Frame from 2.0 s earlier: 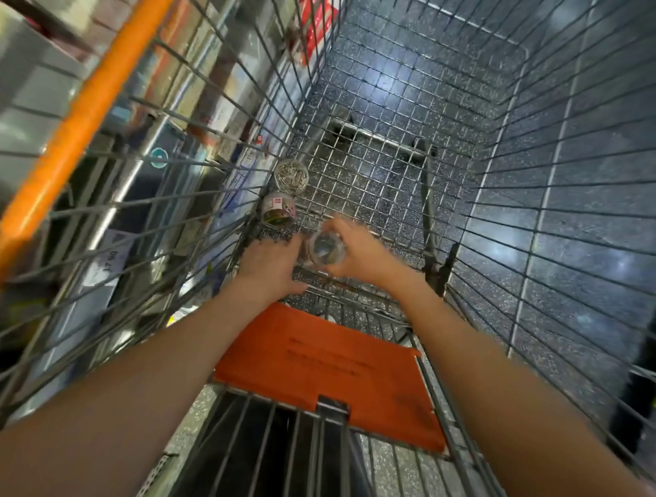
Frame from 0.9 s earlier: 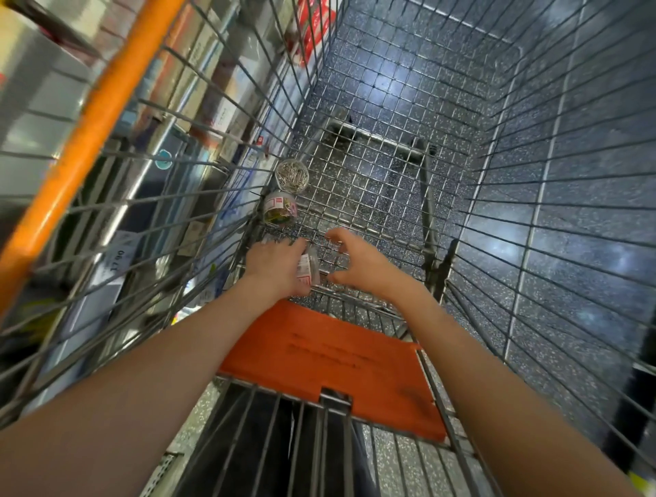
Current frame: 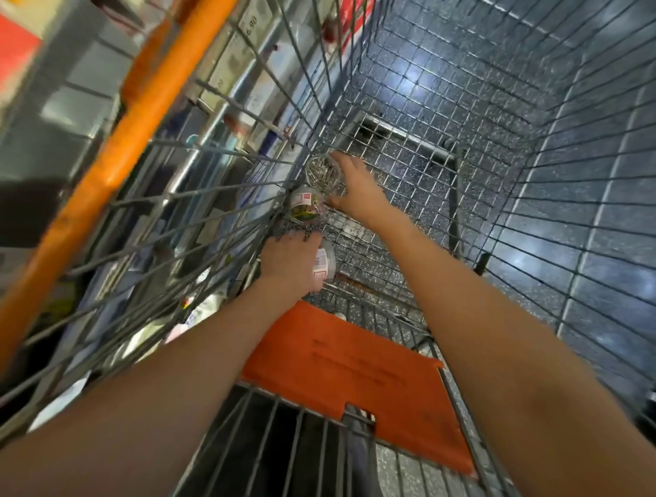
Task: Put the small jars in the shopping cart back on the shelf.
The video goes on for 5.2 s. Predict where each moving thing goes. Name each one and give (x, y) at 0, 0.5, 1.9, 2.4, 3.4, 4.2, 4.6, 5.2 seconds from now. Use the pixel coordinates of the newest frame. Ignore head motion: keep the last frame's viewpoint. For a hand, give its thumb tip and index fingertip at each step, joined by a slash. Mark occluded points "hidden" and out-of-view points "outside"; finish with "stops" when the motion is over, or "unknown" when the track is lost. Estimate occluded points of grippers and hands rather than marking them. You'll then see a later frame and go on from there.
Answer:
clear jar of yellow and colored paper clips: (323, 263) (319, 261) (340, 252) (368, 187) hidden hidden hidden hidden
clear jar of silver paper clips: (324, 172) (322, 173) (374, 207) (439, 131) hidden hidden hidden hidden
left hand: (319, 280)/(317, 231) (318, 278)/(314, 230) (339, 276)/(325, 228) (355, 227)/(349, 136) unknown
right hand: (327, 201)/(332, 152) (332, 196)/(319, 153) (367, 234)/(367, 178) (412, 199)/(404, 92) unknown

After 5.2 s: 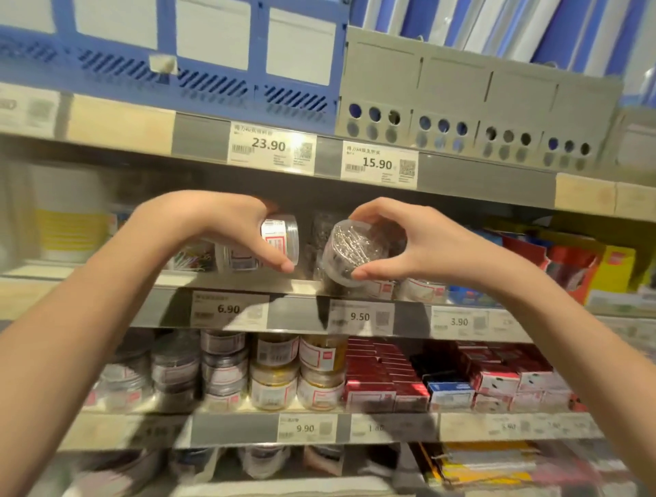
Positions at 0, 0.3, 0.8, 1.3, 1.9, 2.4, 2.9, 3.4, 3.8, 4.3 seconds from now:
clear jar of silver paper clips: (354, 252) (342, 237) (348, 242) (347, 245) (353, 229) (357, 229) (350, 236) (347, 242) stops
left hand: (300, 267)/(276, 241) (292, 272)/(259, 256) (287, 270)/(283, 228) (296, 268)/(309, 235) (292, 269)/(307, 233) (287, 265)/(296, 232) (296, 262)/(304, 230) (296, 262)/(304, 226) (294, 265)/(305, 220) (284, 264)/(279, 230)
right hand: (348, 275)/(343, 218) (334, 248)/(331, 193) (336, 244)/(320, 211) (329, 250)/(310, 220) (335, 237)/(331, 194) (340, 237)/(333, 207) (333, 242)/(331, 213) (329, 246)/(341, 222) (332, 251)/(341, 225) (312, 246)/(317, 218)

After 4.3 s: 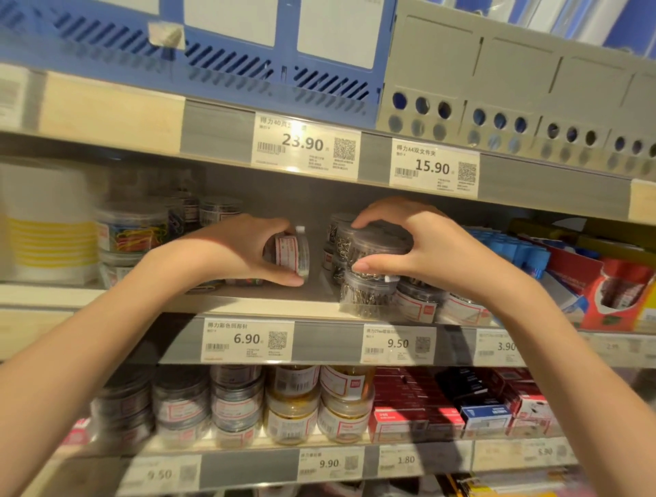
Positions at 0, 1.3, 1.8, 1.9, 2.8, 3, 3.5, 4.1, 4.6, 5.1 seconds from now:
clear jar of yellow and colored paper clips: (290, 254) (317, 242) (316, 258) (316, 264) (313, 278) stops
clear jar of dark colored clips: hidden (254, 268) (253, 275) (253, 276) (250, 270) (249, 268) (247, 264) (207, 208) (190, 205) (182, 219)
clear jar of silver paper clips: (377, 255) (363, 259) stops
left hand: (307, 281)/(297, 238) (282, 286)/(292, 235) (284, 279)/(301, 229) (281, 280)/(301, 230) (181, 270)/(200, 262) (169, 268)/(191, 266) (167, 267)/(189, 271) (167, 264)/(185, 261) stops
right hand: (348, 266)/(348, 228) (315, 257)/(301, 212) (315, 267)/(304, 231) (314, 270)/(303, 234) (271, 275)/(262, 232) (246, 290)/(240, 246) (246, 283)/(229, 243) (212, 236)/(213, 195) (197, 229)/(200, 191) (198, 229)/(202, 207)

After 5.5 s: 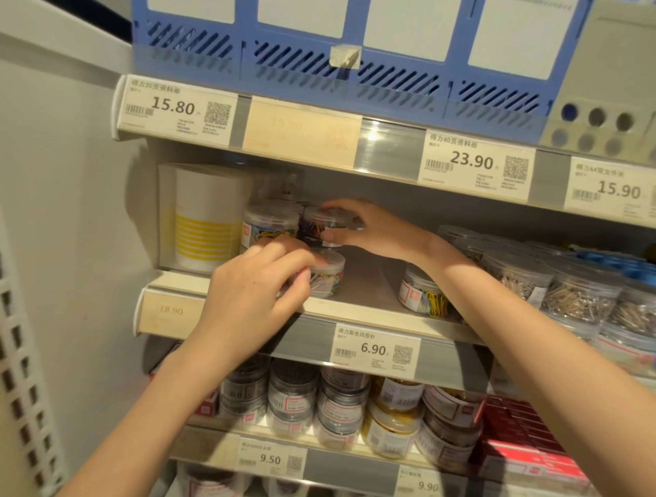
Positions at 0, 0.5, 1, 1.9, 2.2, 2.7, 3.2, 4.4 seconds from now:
clear jar of yellow and colored paper clips: (426, 292) (426, 292) (428, 289) (339, 243) (336, 242) (326, 240) (322, 237) hidden
left hand: (306, 268)/(315, 270) (304, 267)/(315, 268) (306, 268)/(320, 267) (314, 271)/(299, 283) (312, 270)/(298, 286) (310, 270)/(293, 290) (313, 273)/(298, 292) outside
right hand: (320, 235)/(319, 206) (353, 248)/(350, 206) (415, 300)/(390, 262) (332, 241)/(323, 210) (328, 250)/(314, 216) (318, 259)/(307, 213) (323, 253)/(319, 195) outside

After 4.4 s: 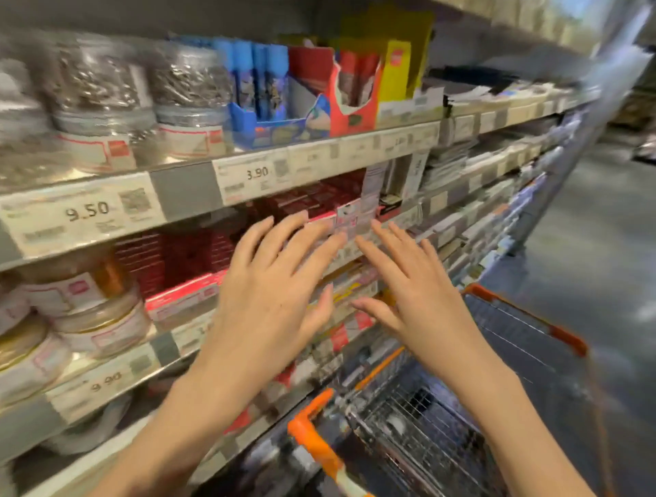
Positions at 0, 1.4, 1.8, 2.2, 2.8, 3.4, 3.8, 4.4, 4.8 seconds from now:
clear jar of multicolored clips with red label: hidden hidden (413, 415) (413, 415) (405, 417) (429, 427) (447, 406) (471, 371) (471, 363)
clear jar of metal clips with red label: hidden hidden hidden hidden (387, 435) (400, 432) (417, 409) (440, 374) (441, 354)
left hand: (327, 280)/(334, 234) (438, 400)/(443, 381) (418, 422)/(422, 402) (395, 437)/(401, 415) (387, 443)/(391, 423) (400, 440)/(404, 419) (420, 420)/(422, 403) (436, 382)/(446, 367) (439, 365)/(450, 344)
right hand: (351, 297)/(358, 241) (461, 414)/(472, 389) (435, 433)/(440, 407) (410, 446)/(414, 424) (400, 436)/(400, 419) (421, 450)/(426, 435) (436, 431)/(443, 418) (457, 392)/(464, 363) (460, 382)/(458, 345)

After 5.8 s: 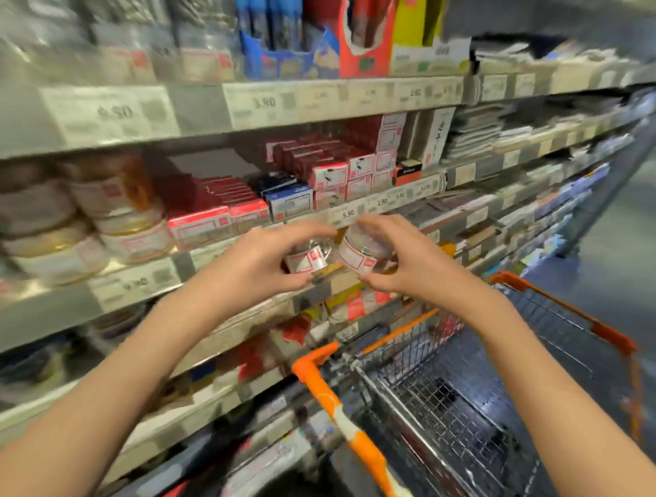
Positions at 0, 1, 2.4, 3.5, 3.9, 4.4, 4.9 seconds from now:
clear jar of multicolored clips with red label: (366, 247) (185, 82) (25, 30) outside outside outside outside
clear jar of metal clips with red label: (309, 255) (59, 78) outside outside outside outside hidden
left hand: (308, 278)/(335, 231) (84, 134)/(92, 3) outside outside outside outside outside
right hand: (358, 275)/(351, 216) (190, 129)/(141, 43) (45, 100)/outside outside outside outside outside

